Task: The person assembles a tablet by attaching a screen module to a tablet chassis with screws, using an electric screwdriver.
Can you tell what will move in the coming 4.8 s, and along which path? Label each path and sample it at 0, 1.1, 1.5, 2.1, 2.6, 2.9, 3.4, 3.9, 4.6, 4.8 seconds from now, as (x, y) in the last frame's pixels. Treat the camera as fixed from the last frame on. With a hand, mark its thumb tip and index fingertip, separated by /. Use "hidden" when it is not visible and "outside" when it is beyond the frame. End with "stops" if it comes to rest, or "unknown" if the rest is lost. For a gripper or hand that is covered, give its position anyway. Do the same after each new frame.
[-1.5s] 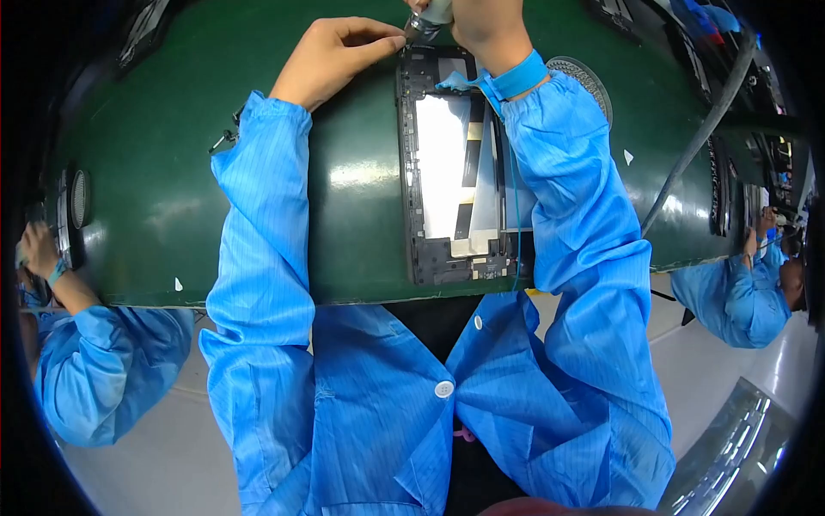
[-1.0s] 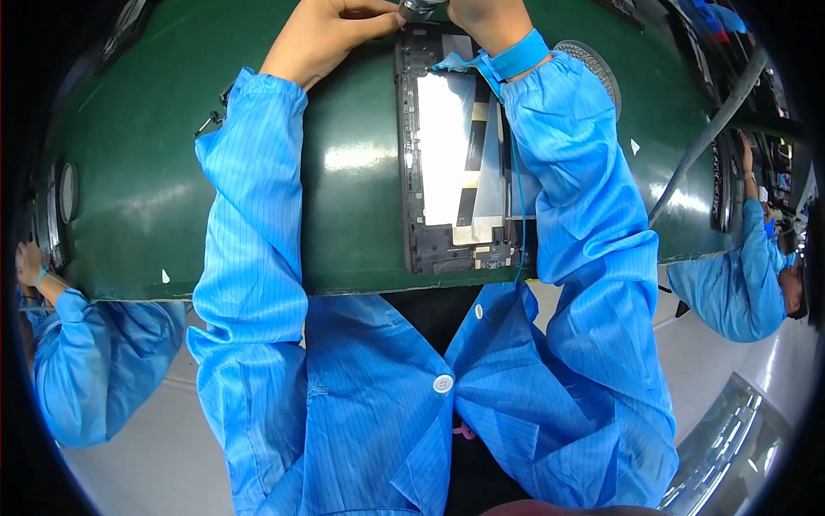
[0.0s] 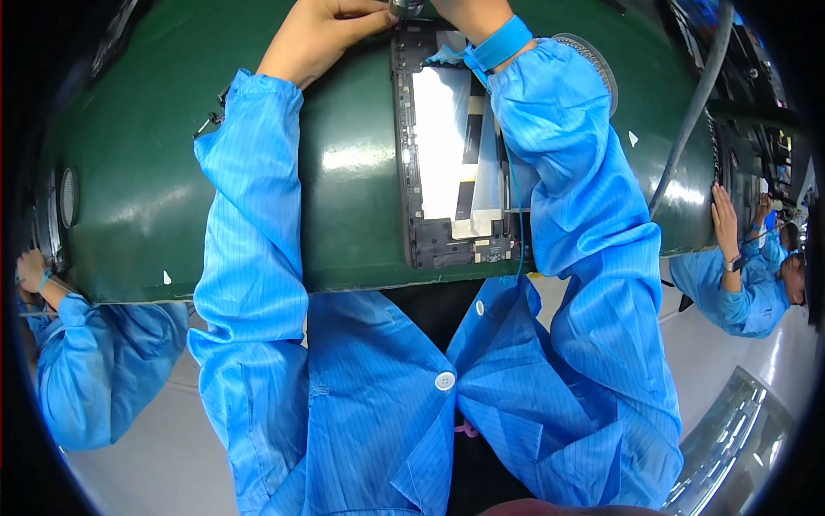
white electric screwdriver: (409, 5) (745, 56) (735, 104) (675, 29) (704, 63) (713, 82) (704, 76) (672, 67) (648, 70) (642, 70)
black and silver tablet chassis: (455, 152) outside outside outside stops
black and silver tablet chassis: hidden outside outside outside outside (479, 120) (488, 138) stops
small thin metal strip part: hidden hidden hidden hidden hidden hidden hidden (215, 47) outside outside
left hand: (377, 20)/(379, 15) (383, 17)/outside outside outside outside (418, 148)/(387, 100) (206, 77)/(202, 72) (208, 50)/(206, 43) outside outside
right hand: outside (714, 22)/(707, 3) (716, 68)/(715, 55) (662, 34)/(664, 33) (670, 45)/(672, 34) (685, 50)/(679, 34) (675, 47)/(666, 32) (659, 25)/(650, 20) (662, 30)/(641, 23) (660, 29)/(637, 23)

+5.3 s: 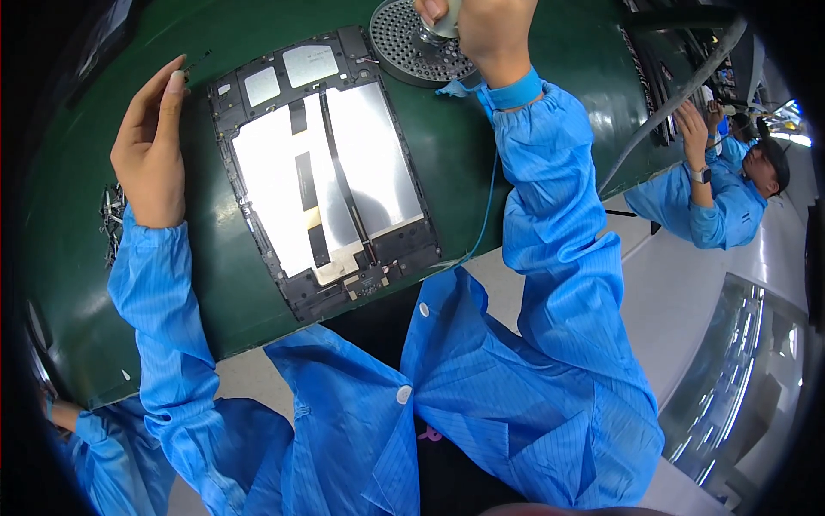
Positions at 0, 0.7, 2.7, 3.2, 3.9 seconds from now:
white electric screwdriver: (446, 15) outside (198, 83) (202, 83) (199, 75)
small thin metal strip part: (197, 61) (219, 64) hidden hidden hidden
left hand: (176, 82)/(177, 62) (196, 82)/(200, 71) (219, 81)/(219, 69) (217, 84)/(215, 74) (366, 296)/(322, 232)
right hand: outside outside (137, 6)/(148, 18) (133, 15)/(146, 32) (138, 34)/(148, 43)

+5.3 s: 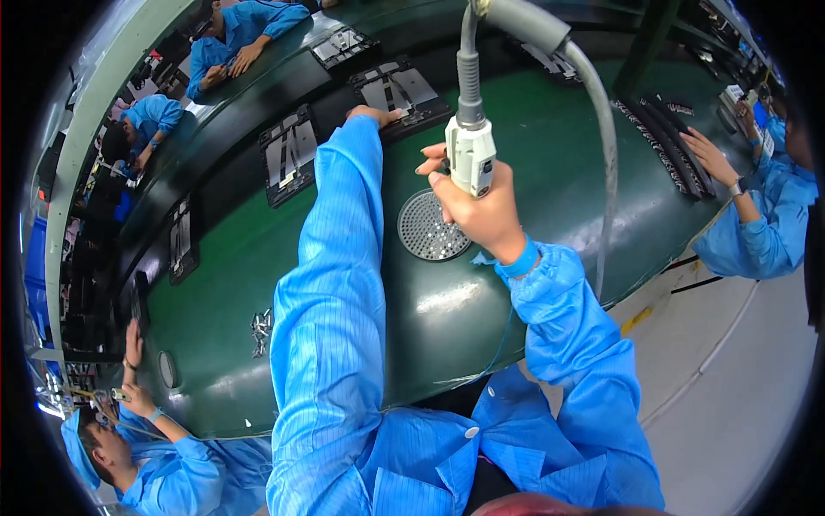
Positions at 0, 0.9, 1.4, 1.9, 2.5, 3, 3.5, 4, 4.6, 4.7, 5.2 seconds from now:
white electric screwdriver: (470, 152) (491, 139) (465, 153) (452, 165) (420, 222) (421, 229) (416, 224) (310, 264) (290, 285) stops
black and silver tablet chassis: (400, 95) (379, 329) (387, 342) stops
small thin metal strip part: hidden hidden hidden hidden (292, 257) (291, 259) (296, 254) (322, 267) hidden hidden hidden
left hand: (403, 111)/(364, 120) (366, 367)/(354, 343) (248, 316)/(244, 317) (212, 293)/(210, 282) (281, 269)/(286, 257) (282, 269)/(286, 257) (286, 268)/(288, 258) (311, 275)/(312, 270) stops
right hand: (435, 175)/(429, 156) (450, 157)/(439, 136) (416, 176)/(410, 172) (407, 164)/(409, 166) (390, 180)/(389, 192) (391, 181)/(390, 192) (386, 183)/(384, 186) (260, 213)/(266, 217) (244, 248)/(249, 250) stops

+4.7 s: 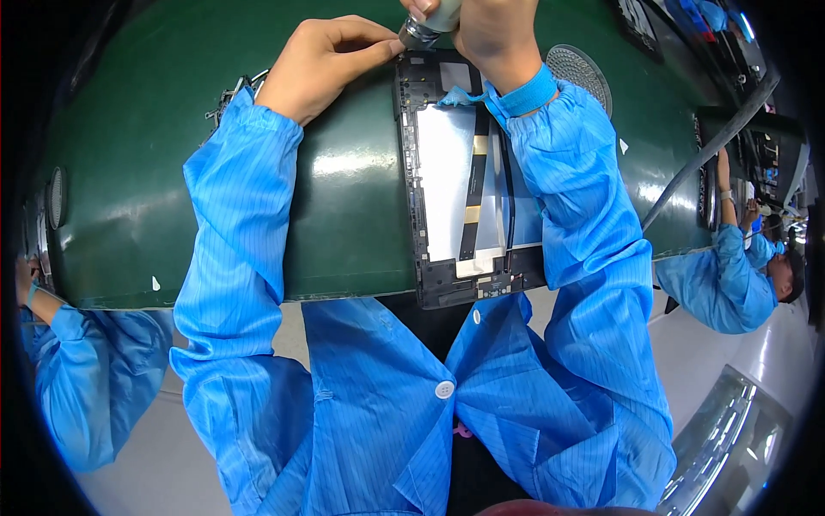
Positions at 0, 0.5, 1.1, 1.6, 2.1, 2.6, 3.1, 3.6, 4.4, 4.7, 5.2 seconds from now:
white electric screwdriver: (436, 15) (427, 23) (412, 32) (398, 18) (684, 29) (731, 123) (688, 79) (689, 87) (701, 93) stops
black and silver tablet chassis: (472, 181) (472, 181) (472, 181) (472, 181) (470, 153) outside outside stops
black and silver tablet chassis: hidden hidden hidden hidden hidden (665, 6) (665, 6) outside (468, 174) (489, 168) (489, 168)
left hand: (393, 49)/(396, 42) (382, 50)/(385, 43) (378, 51)/(381, 45) (348, 42)/(345, 35) (437, 278)/(451, 205) (388, 4)/outside outside outside (406, 175)/(347, 117) (285, 151)/(280, 140) (215, 110)/(209, 100)
right hand: outside outside outside outside outside (710, 95)/(716, 74) (668, 66)/(672, 45) (659, 65)/(664, 49) (672, 66)/(669, 43) (669, 62)/(663, 37) (662, 57)/(650, 34)

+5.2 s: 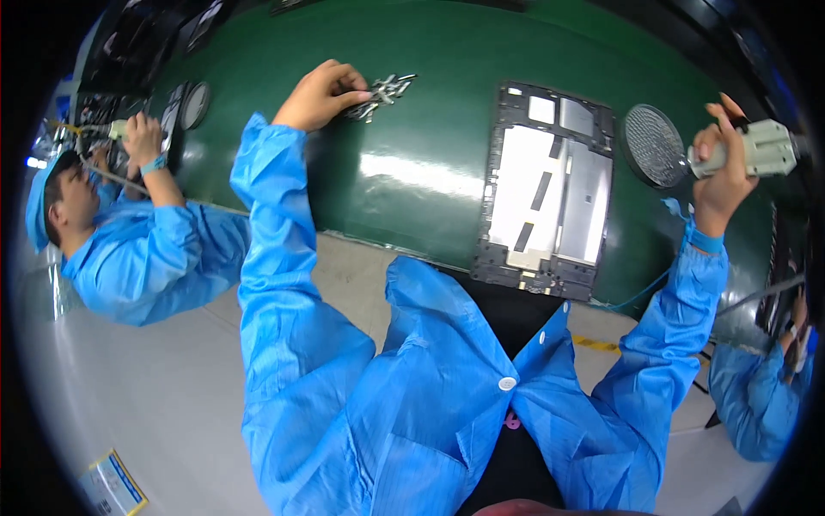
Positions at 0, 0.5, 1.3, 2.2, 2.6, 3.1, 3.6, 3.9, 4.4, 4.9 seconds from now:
white electric screwdriver: (754, 150) (686, 133) (696, 127) (704, 116) (638, 86) (570, 68) (556, 68) (550, 69) (548, 83) (537, 66)
small thin metal strip part: (374, 95) (411, 76) (484, 47) (469, 39) (528, 77) hidden hidden hidden hidden hidden
left hand: (362, 94)/(358, 85) (470, 49)/(468, 36) (477, 52)/(472, 44) (460, 43)/(461, 35) (513, 72)/(509, 69) (532, 80)/(524, 71) (523, 76)/(523, 69) (514, 76)/(518, 70) (514, 82)/(517, 75) (510, 76)/(510, 74)
right hand: (721, 119)/(714, 96) (695, 82)/(681, 85) (681, 76)/(671, 87) (676, 72)/(667, 74) (640, 16)/(626, 15) outside outside outside outside/(534, 18) outside/(515, 8)

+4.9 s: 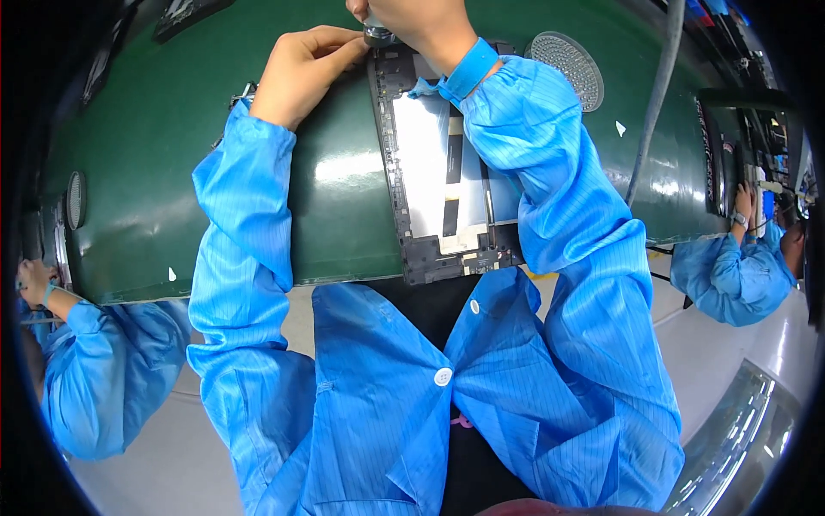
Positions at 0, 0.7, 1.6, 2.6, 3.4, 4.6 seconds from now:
white electric screwdriver: (379, 26) (696, 45) (651, 40) (660, 33) (673, 35) (673, 35)
black and silver tablet chassis: (449, 165) outside outside stops
left hand: (362, 49)/(365, 48) (407, 50)/(389, 22) unknown
right hand: outside (653, 17)/(650, 2) (620, 22)/(623, 24) (623, 13)/(644, 24) (429, 108)/(439, 76) (424, 81)/(420, 84)

